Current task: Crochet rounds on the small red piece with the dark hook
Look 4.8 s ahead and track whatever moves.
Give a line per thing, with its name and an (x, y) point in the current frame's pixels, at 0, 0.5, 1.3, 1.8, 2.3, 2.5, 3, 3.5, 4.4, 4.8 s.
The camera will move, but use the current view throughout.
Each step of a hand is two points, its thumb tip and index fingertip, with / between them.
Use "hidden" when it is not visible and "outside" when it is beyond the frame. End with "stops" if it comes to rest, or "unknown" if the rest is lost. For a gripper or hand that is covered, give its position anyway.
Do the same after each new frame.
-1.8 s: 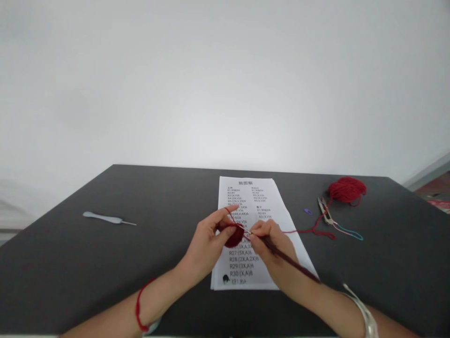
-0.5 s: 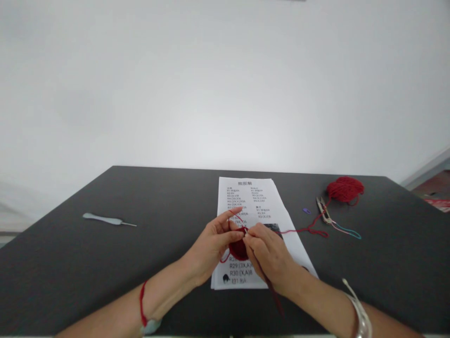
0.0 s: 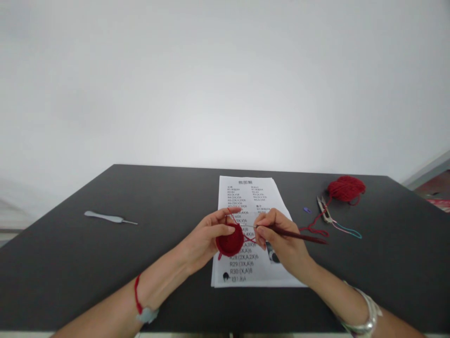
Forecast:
dark wooden crochet hook: (290, 234) (293, 242) (283, 227) (280, 233) (285, 228) (289, 230) (280, 265) (269, 264) (279, 242) (274, 264)
left hand: (237, 231)/(240, 210) (233, 232)/(242, 213) (244, 231)/(245, 213) (246, 233)/(246, 217) (242, 231)/(240, 213) (241, 231)/(239, 214) (241, 229)/(238, 214) (239, 228)/(235, 213) (239, 224)/(237, 206) (234, 225)/(238, 225)
right hand: (259, 227)/(264, 231) (256, 237)/(264, 240) (256, 222)/(261, 226) (256, 229)/(259, 232) (257, 224)/(263, 229) (257, 227)/(265, 231) (255, 241)/(255, 249) (248, 244)/(249, 252) (252, 229)/(257, 235) (253, 248)/(253, 259)

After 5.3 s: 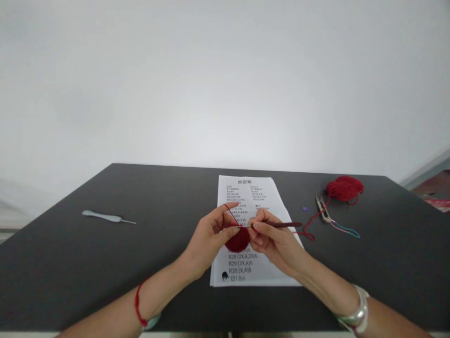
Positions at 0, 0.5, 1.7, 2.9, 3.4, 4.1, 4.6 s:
dark wooden crochet hook: (273, 225) (271, 260) (276, 225) (282, 239) (267, 260) (277, 265) (279, 260)
left hand: (240, 227)/(240, 210) (243, 233)/(245, 212) (242, 229)/(240, 211) (241, 229)/(237, 209) (243, 232)/(240, 209) (236, 227)/(240, 211) (231, 228)/(234, 228)
right hand: (254, 223)/(260, 227) (248, 242)/(247, 248) (256, 221)/(260, 225) (253, 230)/(258, 236) (247, 239)/(248, 248) (250, 242)/(251, 249) (252, 240)/(254, 248)

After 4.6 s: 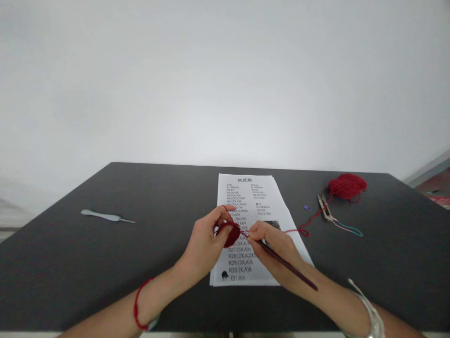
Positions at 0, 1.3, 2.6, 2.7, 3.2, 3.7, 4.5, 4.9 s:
small round red crochet piece: (230, 234) (238, 246) (221, 253) (225, 252) (244, 246) (255, 241) (246, 223) (249, 230)
dark wooden crochet hook: (280, 260) (262, 272) (295, 234) (291, 228) (276, 230) (291, 229) (283, 210) (277, 211)
left hand: (231, 228)/(233, 227) (247, 232)/(245, 208) (232, 248)/(245, 228) (237, 245)/(248, 225) (250, 237)/(247, 208) (260, 252)/(250, 223) (250, 212)/(244, 193) (251, 221)/(247, 198)
right hand: (252, 240)/(254, 248) (248, 243)/(241, 250) (261, 245)/(268, 239) (267, 239)/(271, 235) (253, 226)/(253, 227) (260, 228)/(263, 221) (253, 214)/(260, 208) (256, 217)/(259, 212)

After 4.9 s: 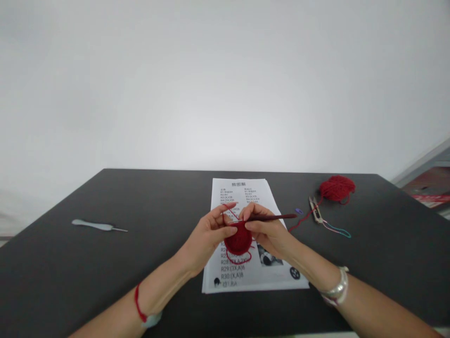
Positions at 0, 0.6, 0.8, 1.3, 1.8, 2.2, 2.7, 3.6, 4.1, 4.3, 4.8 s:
dark wooden crochet hook: (264, 219) (267, 219) (268, 220) (270, 222) (266, 221) (271, 223) (271, 223) (272, 225) (275, 224) stops
left hand: (240, 229)/(237, 205) (242, 233)/(238, 211) (242, 235)/(237, 209) (246, 236)/(239, 211) (245, 237)/(235, 207) (247, 239)/(238, 210) (237, 228)/(234, 209) (236, 228)/(234, 211) (236, 239)/(235, 211) stops

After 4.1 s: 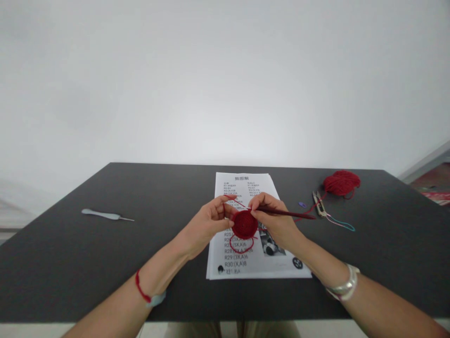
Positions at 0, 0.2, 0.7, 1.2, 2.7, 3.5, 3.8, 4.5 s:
small round red crochet piece: (245, 224) (245, 223) (245, 220) (245, 217) (236, 215) (238, 216) (238, 216) (238, 228)
dark wooden crochet hook: (278, 212) (278, 211) (281, 211) (282, 212) (273, 224) (276, 222) (276, 221) (272, 226)
left hand: (239, 225)/(238, 199) (238, 226)/(237, 198) (241, 227)/(236, 195) (245, 229)/(236, 194) (243, 229)/(231, 193) (245, 233)/(233, 190) (244, 233)/(237, 194) (241, 218)/(227, 186)
right hand: (250, 214)/(254, 211) (250, 213)/(254, 211) (251, 210)/(255, 208) (253, 209)/(256, 207) (244, 227)/(247, 210) (246, 226)/(251, 210) (246, 227)/(250, 210) (243, 230)/(244, 218)

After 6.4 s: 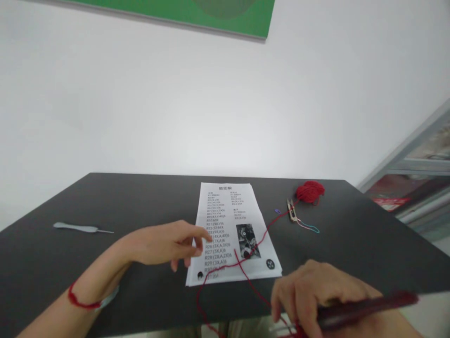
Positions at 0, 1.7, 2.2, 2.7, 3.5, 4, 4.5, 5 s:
small round red crochet piece: (299, 333) (303, 193) (332, 199) (304, 223) (240, 245) (237, 276) (254, 283) (244, 261)
dark wooden crochet hook: (348, 313) (324, 195) (385, 192) (373, 217) (281, 238) (286, 281) (306, 285) (287, 266)
right hand: (307, 331)/outside (309, 183)/(305, 180) (342, 191)/(346, 186) (314, 209)/(318, 207) (249, 237)/(252, 231) (243, 267)/(246, 265) (263, 274)/(268, 267) (253, 255)/(257, 250)

